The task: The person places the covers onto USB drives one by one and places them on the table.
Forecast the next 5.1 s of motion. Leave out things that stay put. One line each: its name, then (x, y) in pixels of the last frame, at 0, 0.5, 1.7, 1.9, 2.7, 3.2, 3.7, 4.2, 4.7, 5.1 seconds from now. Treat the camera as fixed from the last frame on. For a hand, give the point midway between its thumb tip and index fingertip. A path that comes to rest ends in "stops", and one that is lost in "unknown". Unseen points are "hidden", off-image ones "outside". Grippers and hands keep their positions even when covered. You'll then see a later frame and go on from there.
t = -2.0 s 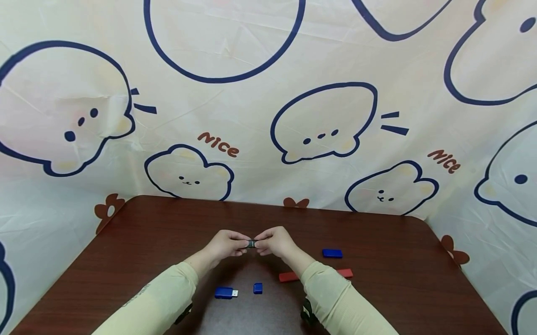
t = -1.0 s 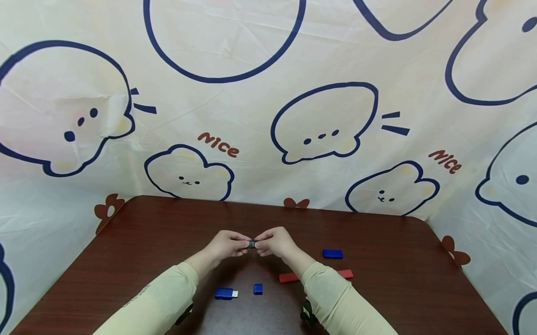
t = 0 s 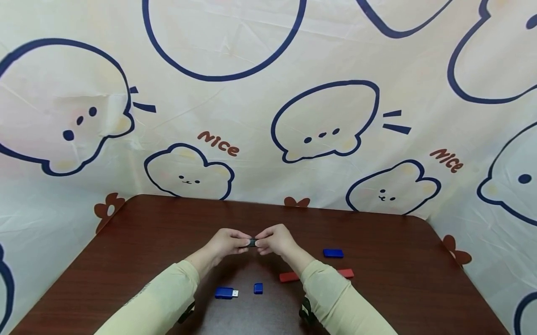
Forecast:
black USB drive with cap: (252, 242) (251, 241) (247, 243) (246, 246) (244, 246) stops
left hand: (244, 240) (244, 239) (239, 247) (237, 249) (236, 249) (236, 251) (236, 253) (235, 252) (234, 251) (227, 266)
right hand: (250, 241) (249, 240) (247, 247) (245, 250) (244, 251) (245, 253) (245, 254) (244, 251) (245, 251) (248, 263)

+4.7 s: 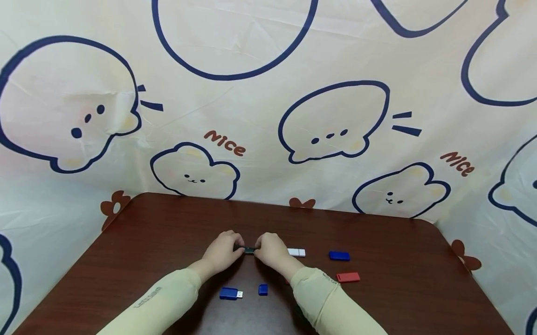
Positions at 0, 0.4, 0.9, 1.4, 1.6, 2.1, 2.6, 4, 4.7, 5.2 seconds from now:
blue USB drive: (230, 293) (230, 293) (231, 293) (232, 292) (234, 290) (239, 280) (240, 276) (244, 272) stops
blue USB cap: (263, 289) (263, 289) (261, 288) (261, 285) (260, 281) (260, 277) (261, 275) (256, 272) stops
left hand: (239, 251) (232, 267) (225, 294) (225, 296) (227, 294) (235, 286) (237, 281) (241, 276) (242, 276) (243, 272)
right hand: (250, 251) (253, 264) (256, 289) (259, 287) (257, 284) (255, 280) (255, 278) (248, 276) (248, 276) (247, 271)

